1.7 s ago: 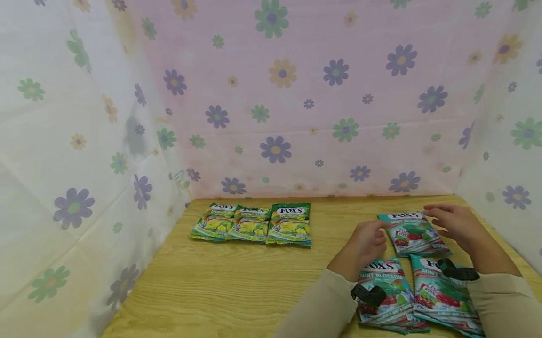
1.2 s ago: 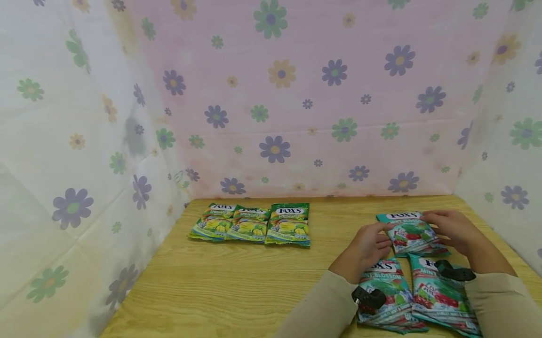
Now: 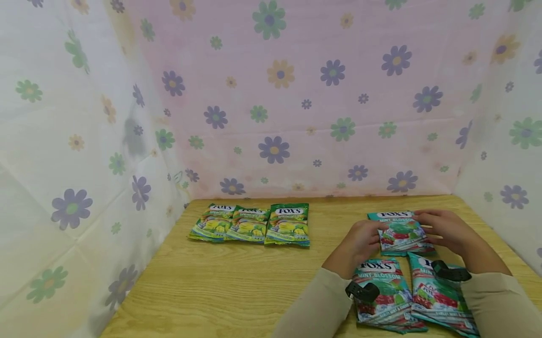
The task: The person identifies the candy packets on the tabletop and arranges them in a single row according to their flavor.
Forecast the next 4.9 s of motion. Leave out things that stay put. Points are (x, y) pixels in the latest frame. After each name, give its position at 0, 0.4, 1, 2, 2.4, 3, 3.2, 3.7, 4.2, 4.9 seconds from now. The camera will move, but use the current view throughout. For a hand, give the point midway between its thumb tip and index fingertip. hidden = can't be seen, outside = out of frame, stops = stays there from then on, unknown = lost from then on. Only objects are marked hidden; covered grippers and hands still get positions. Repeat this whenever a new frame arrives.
teal Fox's mint candy packet: (401, 233) (400, 230) (386, 222) (355, 220) (344, 219) (332, 221) (330, 223) (329, 226) stops
left hand: (378, 222) (382, 223) (366, 212) (333, 209) (322, 208) (311, 209) (310, 211) stops
right hand: (408, 213) (407, 210) (394, 202) (362, 203) (351, 204) (342, 209) (340, 211) (339, 214) stops

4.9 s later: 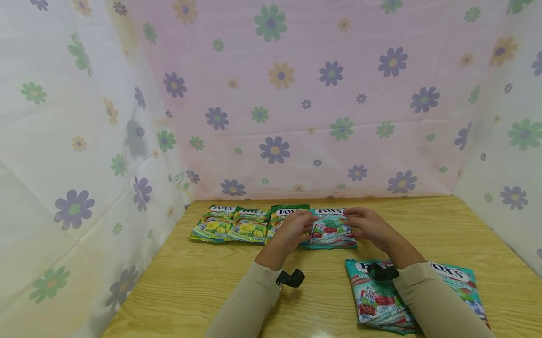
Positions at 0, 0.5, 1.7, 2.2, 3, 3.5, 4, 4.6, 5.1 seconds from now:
teal Fox's mint candy packet: (382, 295) (382, 295) (382, 295) (382, 295) (384, 293) (384, 293) (385, 285) (385, 265) (382, 249)
left hand: (309, 214) (309, 214) (330, 232) (342, 256) (350, 276) (352, 278) (351, 271) (351, 249) (350, 236)
right hand: (336, 216) (336, 217) (364, 224) (388, 247) (396, 278) (391, 273) (393, 263) (396, 242) (392, 229)

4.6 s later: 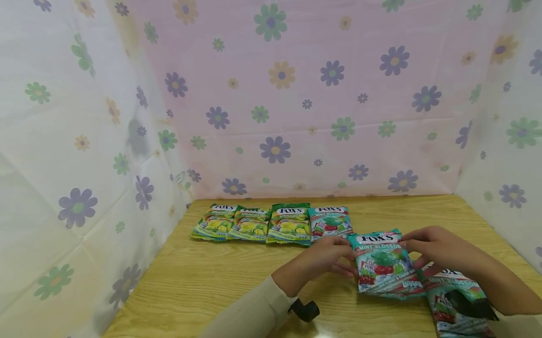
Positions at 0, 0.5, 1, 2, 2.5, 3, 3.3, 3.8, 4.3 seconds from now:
teal Fox's mint candy packet: (385, 264) (382, 248) (380, 234) (374, 213) (373, 211) (373, 218) (373, 220) (374, 223) (374, 225)
left hand: (351, 248) (350, 235) (350, 228) (344, 205) (345, 204) (344, 210) (346, 211) stops
right hand: (396, 241) (392, 228) (387, 218) (383, 202) (383, 202) (380, 209) (379, 210) (379, 213) (379, 217)

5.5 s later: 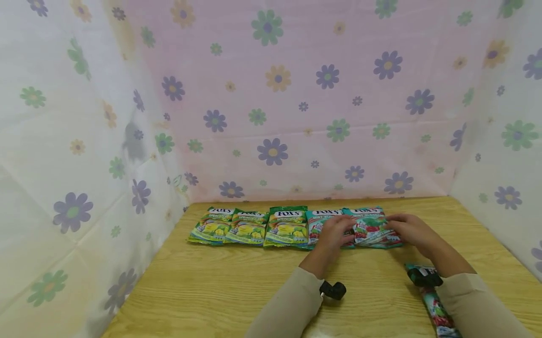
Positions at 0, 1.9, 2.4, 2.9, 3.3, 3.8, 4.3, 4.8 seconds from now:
teal Fox's mint candy packet: (437, 305) (437, 305) (460, 299) (459, 298) (454, 289) (448, 278) (443, 255) (437, 232)
left hand: (348, 217) (418, 287) (426, 295) (426, 294) (422, 288) (418, 280) (413, 258) (405, 237)

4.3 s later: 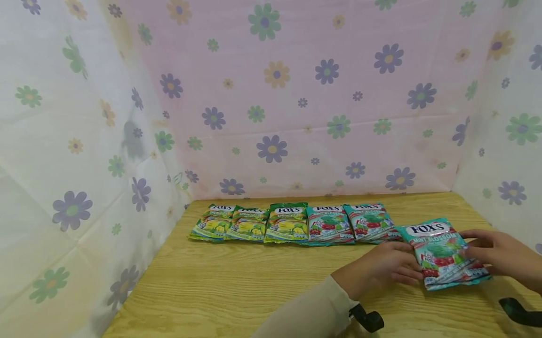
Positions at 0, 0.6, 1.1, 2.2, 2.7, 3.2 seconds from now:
teal Fox's mint candy packet: (442, 253) (435, 230) (427, 218) (414, 220) stops
left hand: (413, 255) (406, 234) (401, 224) stops
right hand: (452, 241) (445, 220) (438, 208) (433, 218) (438, 224) unknown

